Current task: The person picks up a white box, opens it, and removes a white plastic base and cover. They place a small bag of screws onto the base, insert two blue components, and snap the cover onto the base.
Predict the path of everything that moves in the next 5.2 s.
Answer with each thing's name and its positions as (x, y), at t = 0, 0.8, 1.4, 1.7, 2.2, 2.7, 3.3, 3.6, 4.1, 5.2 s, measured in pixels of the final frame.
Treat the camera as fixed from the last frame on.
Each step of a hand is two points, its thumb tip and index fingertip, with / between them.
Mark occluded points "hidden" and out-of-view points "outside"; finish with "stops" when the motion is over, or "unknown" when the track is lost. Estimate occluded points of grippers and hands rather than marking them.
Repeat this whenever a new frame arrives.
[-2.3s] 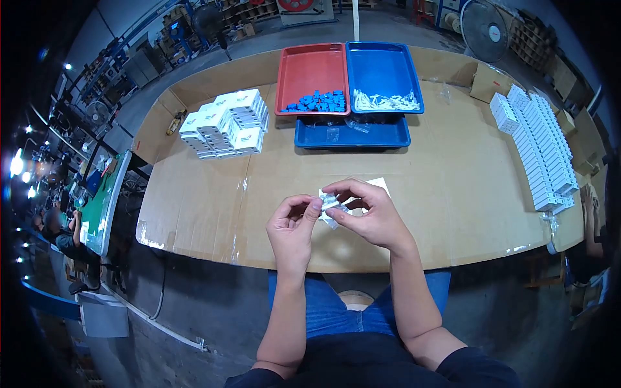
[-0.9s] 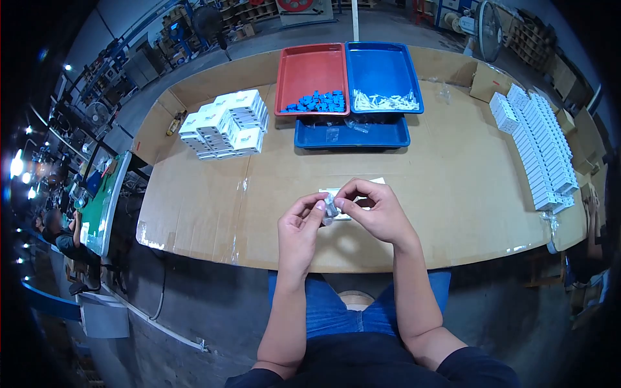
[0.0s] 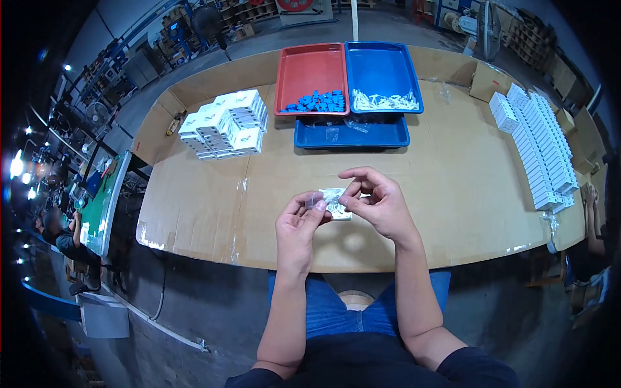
small clear bag of screws: (326, 200) (322, 202) (321, 202) (321, 192) (325, 195) (338, 191) (335, 194) (334, 197) (331, 198) (330, 205)
right hand: (344, 198)/(345, 193) (339, 200)/(335, 193) (335, 204)/(332, 198) (337, 200)/(337, 195) (331, 210)/(327, 201) (338, 195)/(338, 187) (335, 199)/(336, 193) (338, 198)/(332, 191) (342, 197)/(340, 185) (341, 207)/(338, 199)

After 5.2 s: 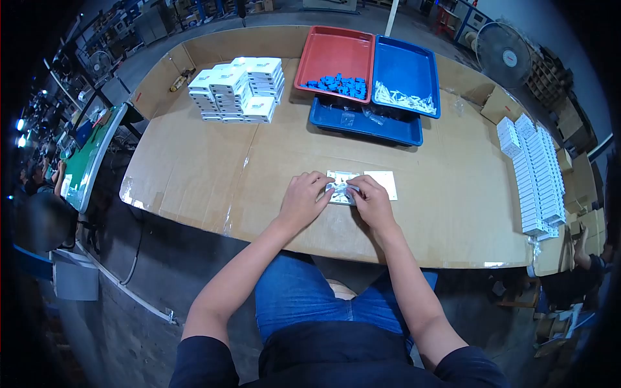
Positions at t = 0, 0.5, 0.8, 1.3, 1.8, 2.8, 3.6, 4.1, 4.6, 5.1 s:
small blue component: hidden hidden hidden hidden hidden (339, 73) (380, 184) (344, 173) (327, 174) (325, 177)
left hand: (332, 193)/(332, 185) (333, 193)/(333, 188) (329, 196)/(330, 191) (330, 205)/(333, 192) (333, 208)/(331, 174) (334, 206)/(331, 171) (329, 211)/(324, 168) (327, 208)/(319, 172) stops
right hand: (351, 191)/(349, 184) (351, 193)/(354, 188) (351, 196)/(354, 194) (354, 195)/(356, 195) (354, 156)/(351, 155) (340, 77)/(342, 71) (381, 188)/(382, 176) (343, 177)/(346, 166) (329, 181)/(328, 167) (327, 184)/(327, 175)

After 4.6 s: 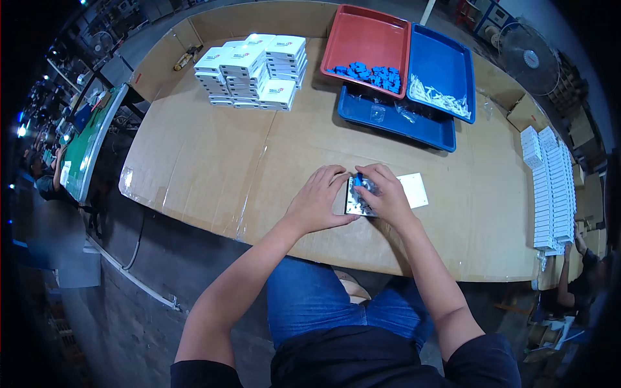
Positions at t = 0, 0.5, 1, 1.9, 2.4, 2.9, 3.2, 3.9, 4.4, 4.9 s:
small clear bag of screws: (357, 197) hidden hidden (357, 190) (343, 178) (300, 230) (344, 240) (398, 241) stops
white square plastic base: (362, 196) (362, 196) (362, 196) (358, 189) (348, 181) (305, 235) (347, 245) (404, 244) stops
white square plastic cover: (410, 191) (410, 191) (410, 191) (411, 194) (424, 208) (418, 201) (426, 204) (429, 226) (427, 239) (419, 235)
small blue component: (359, 180) (355, 183) (355, 183) (362, 173) (358, 169) (327, 236) (373, 261) (426, 262) (425, 261) (421, 261)
left hand: (355, 216)/(349, 176) (354, 215)/(348, 175) (353, 215)/(349, 175) (354, 214)/(352, 174) (353, 206)/(324, 165) (296, 247)/(270, 218) (314, 239)/(361, 230) (397, 229)/(428, 232) (395, 227)/(425, 230) (397, 221)/(424, 227)
right hand: (360, 189)/(360, 173) (357, 191)/(357, 181) (355, 199)/(357, 184) (412, 212)/(412, 187) (433, 204)/(425, 215) (410, 211)/(429, 193) (424, 214)/(431, 191) (440, 242)/(423, 217) (427, 252)/(414, 226) (425, 243)/(409, 225)

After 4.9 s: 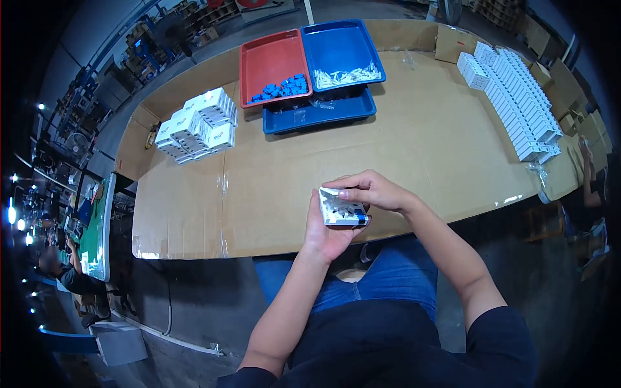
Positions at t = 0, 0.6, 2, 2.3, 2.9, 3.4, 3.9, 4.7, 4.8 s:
white square plastic base: (343, 210) (341, 216) (331, 225) (338, 223) (350, 201) (344, 207) (332, 192) (342, 211) (342, 220)
white square plastic cover: (340, 193) (338, 202) (337, 220) (345, 215) (354, 191) (348, 198) (340, 198) (343, 223) (346, 232)
left hand: (317, 190)/(349, 186) (315, 196)/(344, 193) (294, 195)/(339, 190) (291, 202)/(343, 186) (304, 167)/(354, 166) (294, 172)/(352, 167) (338, 201)/(334, 179) (316, 226)/(300, 195) (328, 241)/(308, 203)
right hand: (338, 196)/(326, 188) (329, 199)/(322, 202) (341, 256)/(316, 209) (354, 255)/(325, 208) (359, 236)/(336, 182) (355, 242)/(334, 193) (351, 194)/(341, 174) (350, 237)/(351, 209) (353, 239)/(354, 204)

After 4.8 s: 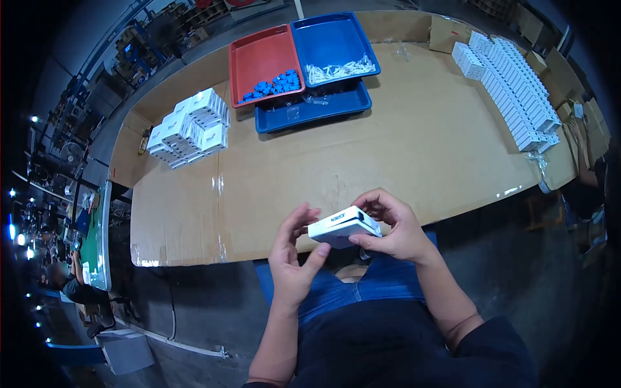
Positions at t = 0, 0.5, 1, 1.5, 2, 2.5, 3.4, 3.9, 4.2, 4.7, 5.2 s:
white square plastic base: (342, 222) (349, 238) (348, 247) (345, 249) (345, 242) (346, 239) (336, 240) (338, 227) (338, 212) (336, 209) (329, 216)
white square plastic cover: (346, 236) (351, 249) (350, 258) (347, 260) (347, 251) (348, 249) (342, 250) (341, 236) (340, 224) (339, 222) hidden
left hand: (328, 245)/(305, 206) (345, 263)/(326, 228) (344, 266)/(334, 241) (343, 267)/(333, 242) (341, 259)/(332, 237) (343, 256)/(334, 232) (345, 258)/(333, 233) (343, 240)/(336, 224) (335, 227)/(327, 212) (335, 227)/(329, 214) (318, 217)/(321, 209)
right hand: (353, 241)/(354, 205) (365, 253)/(363, 225) (360, 259)/(358, 234) (359, 259)/(356, 233) (359, 253)/(356, 232) (358, 253)/(359, 229) (352, 256)/(348, 226) (352, 236)/(351, 220) (353, 226)/(352, 203) (349, 222)/(347, 204) (350, 210)/(343, 196)

